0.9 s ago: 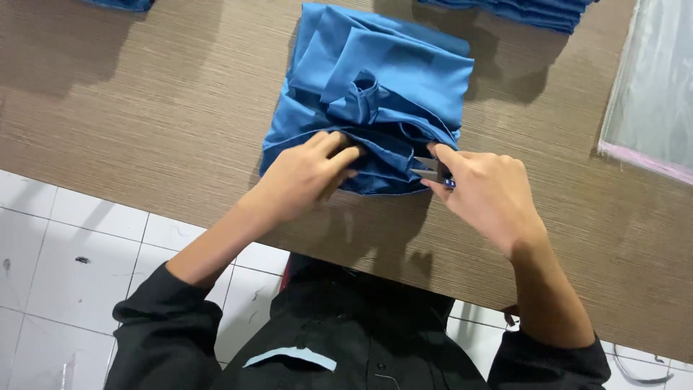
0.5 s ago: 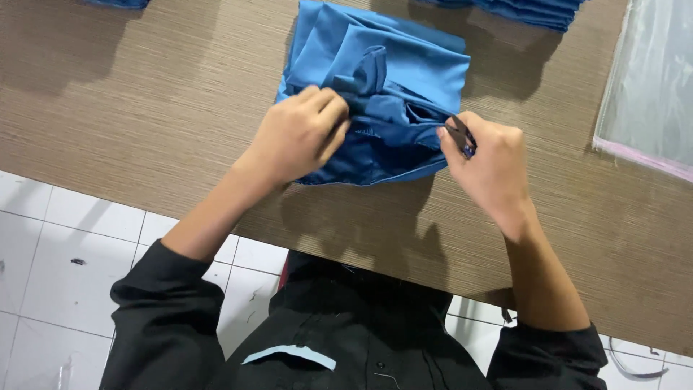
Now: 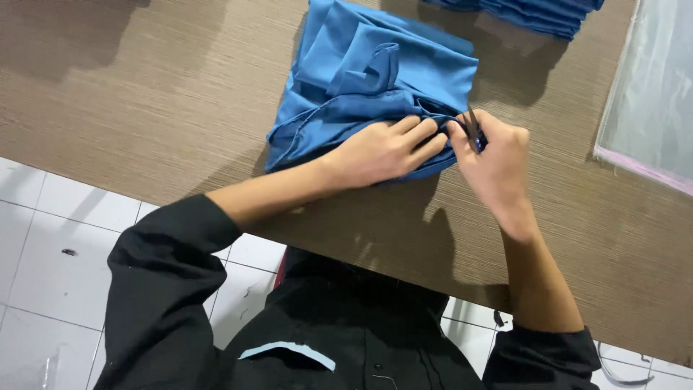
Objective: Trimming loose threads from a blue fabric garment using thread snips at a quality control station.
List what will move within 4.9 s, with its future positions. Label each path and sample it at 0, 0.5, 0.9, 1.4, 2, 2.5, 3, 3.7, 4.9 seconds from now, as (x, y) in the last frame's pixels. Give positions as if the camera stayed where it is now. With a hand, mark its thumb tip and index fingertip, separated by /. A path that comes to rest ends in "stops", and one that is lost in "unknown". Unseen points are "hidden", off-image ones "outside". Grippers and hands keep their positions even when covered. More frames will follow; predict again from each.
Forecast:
thread snips with blue handle: (474, 131) (474, 126) (477, 127) (465, 144) (440, 128) (438, 127) (447, 130) (452, 156) (471, 149)
left hand: (429, 141)/(438, 132) (447, 134)/(446, 127) (446, 135)/(438, 135) (433, 119)/(434, 118) (434, 111)/(426, 106) (436, 108)/(424, 105) (360, 269)/(342, 255) (324, 174)/(329, 151) (438, 145)/(437, 150)
right hand: (451, 124)/(455, 130) (459, 133)/(474, 111) (461, 130)/(483, 113) (459, 158)/(466, 132) (439, 141)/(450, 131) (442, 141)/(453, 131) (439, 140)/(448, 119) (451, 170)/(449, 146) (458, 161)/(469, 137)

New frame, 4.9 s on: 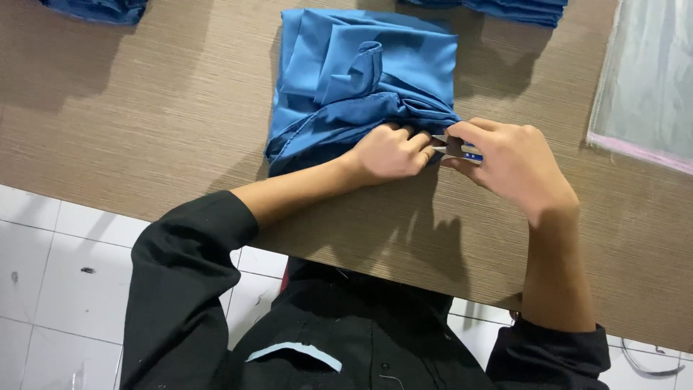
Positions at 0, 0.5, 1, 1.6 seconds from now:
thread snips with blue handle: (456, 148) (465, 137) (469, 118) (450, 106)
left hand: (426, 147)/(425, 152) (429, 127)/(435, 127) (413, 89)/(415, 98) (408, 77)/(404, 85)
right hand: (444, 161)/(453, 136) (460, 147)/(461, 126) (463, 123)/(465, 108) (438, 115)/(461, 96)

